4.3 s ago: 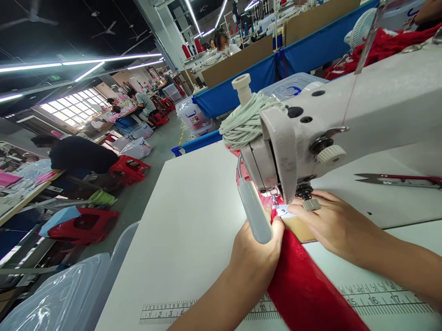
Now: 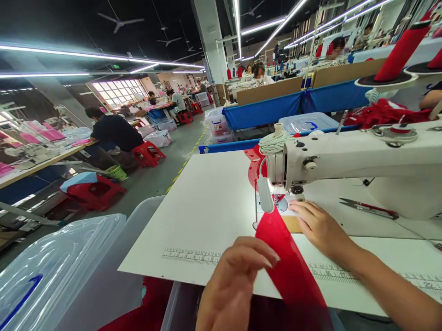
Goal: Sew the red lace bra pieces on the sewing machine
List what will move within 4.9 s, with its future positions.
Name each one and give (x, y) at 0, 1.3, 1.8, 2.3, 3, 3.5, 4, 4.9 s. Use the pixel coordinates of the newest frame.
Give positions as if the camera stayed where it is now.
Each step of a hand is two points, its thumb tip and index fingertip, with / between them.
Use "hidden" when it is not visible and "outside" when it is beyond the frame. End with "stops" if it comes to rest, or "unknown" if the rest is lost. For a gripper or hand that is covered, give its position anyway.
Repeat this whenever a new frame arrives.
red lace bra piece: (290, 262) (314, 255) (285, 245) (301, 242) (307, 259) (299, 265) (304, 262) (299, 261)
right hand: (304, 216)/(290, 210) (321, 242)/(316, 241) (294, 285)/(285, 281) (301, 220)/(292, 220) (313, 234)/(317, 238) (298, 237)/(298, 237) (290, 217)/(298, 222) (291, 225)/(278, 216)

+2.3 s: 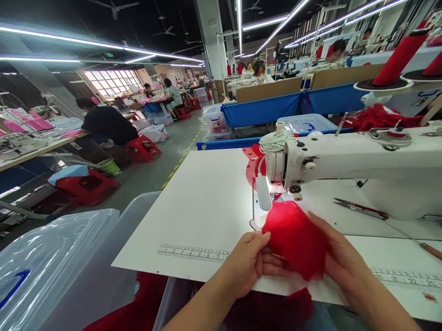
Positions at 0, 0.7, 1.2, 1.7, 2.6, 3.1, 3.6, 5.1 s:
red lace bra piece: (296, 239) (300, 255) (293, 261) (298, 258) (293, 258) stops
left hand: (276, 232)/(281, 246) (262, 242)/(261, 236) (277, 225)/(272, 227) (272, 233)/(280, 236) (259, 220)/(258, 226) (268, 217)/(274, 218) (276, 227)/(274, 207) (275, 223)/(276, 206)
right hand: (297, 218)/(287, 218) (308, 232)/(311, 236) (294, 234)/(293, 234) (286, 215)/(293, 220) (287, 222)/(274, 214) (293, 222)/(274, 212) (294, 218)/(278, 214) (295, 219)/(278, 213)

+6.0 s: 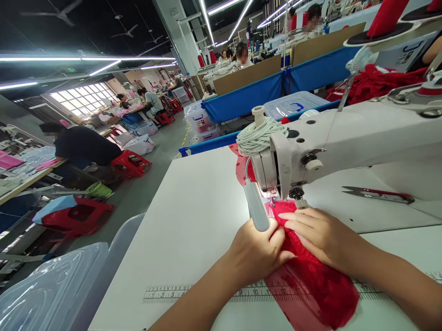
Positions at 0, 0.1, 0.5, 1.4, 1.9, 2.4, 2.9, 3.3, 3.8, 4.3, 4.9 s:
red lace bra piece: (311, 271) (311, 271) (312, 272) (309, 263) (312, 264) (313, 267) (311, 263) (307, 256) (308, 256) (305, 255) (306, 253)
red lace bra piece: hidden hidden hidden hidden hidden hidden outside outside (339, 324) stops
left hand: (297, 254)/(278, 234) (297, 252)/(277, 235) (302, 266)/(280, 225) (299, 259)/(277, 214) (291, 243)/(278, 230) (304, 267)/(282, 228) (307, 274)/(283, 224) (302, 264)/(282, 219) (295, 250)/(279, 234) (295, 256)/(278, 225) (297, 255)/(280, 223)
right hand: (302, 230)/(283, 228) (303, 231)/(284, 228) (306, 228)/(289, 229) (302, 218)/(287, 220) (304, 226)/(289, 231) (306, 225)/(295, 233) (307, 222)/(300, 232) (301, 219)/(296, 228) (308, 223)/(287, 227) (302, 226)/(288, 229) (300, 226)/(289, 229)

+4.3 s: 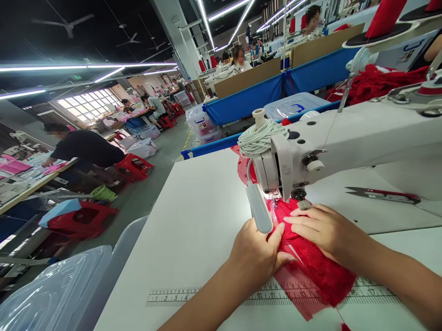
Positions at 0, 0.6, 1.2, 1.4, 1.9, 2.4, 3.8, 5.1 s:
red lace bra piece: (309, 257) (310, 255) (306, 250) (306, 252) (306, 253) (303, 249) (298, 244) (288, 227)
red lace bra piece: (345, 327) (346, 330) (340, 329) (340, 328) (339, 325) (336, 325) outside (300, 322)
left hand: (299, 258)/(281, 227) (301, 258)/(283, 225) (298, 253)/(281, 217) (301, 252)/(283, 229) (300, 254)/(282, 223) (299, 252)/(280, 220) unknown
right hand: (306, 227)/(291, 231) (303, 228)/(292, 230) (305, 222)/(288, 222) (306, 224)/(286, 224) (306, 224)/(290, 226) (300, 225)/(288, 224) (311, 214)/(295, 219) (310, 228)/(298, 236)

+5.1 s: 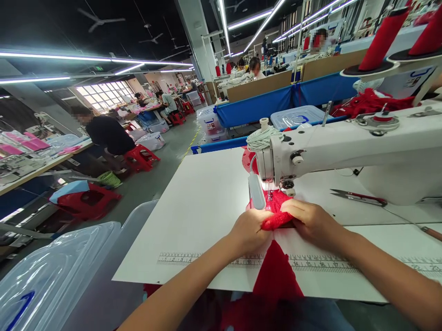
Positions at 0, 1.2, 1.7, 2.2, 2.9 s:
red lace bra piece: (277, 211) (279, 209) (280, 205) (281, 200) (284, 211)
red lace bra piece: (277, 278) (284, 277) (287, 267) (286, 266) (287, 275)
left hand: (267, 225)/(263, 226) (263, 212)/(266, 215) (269, 223)/(265, 213) (267, 210)/(258, 203) (263, 212)/(265, 223)
right hand: (295, 214)/(285, 219) (288, 209)/(287, 215) (298, 196)/(291, 198) (298, 192)/(292, 197) (297, 207)/(281, 207)

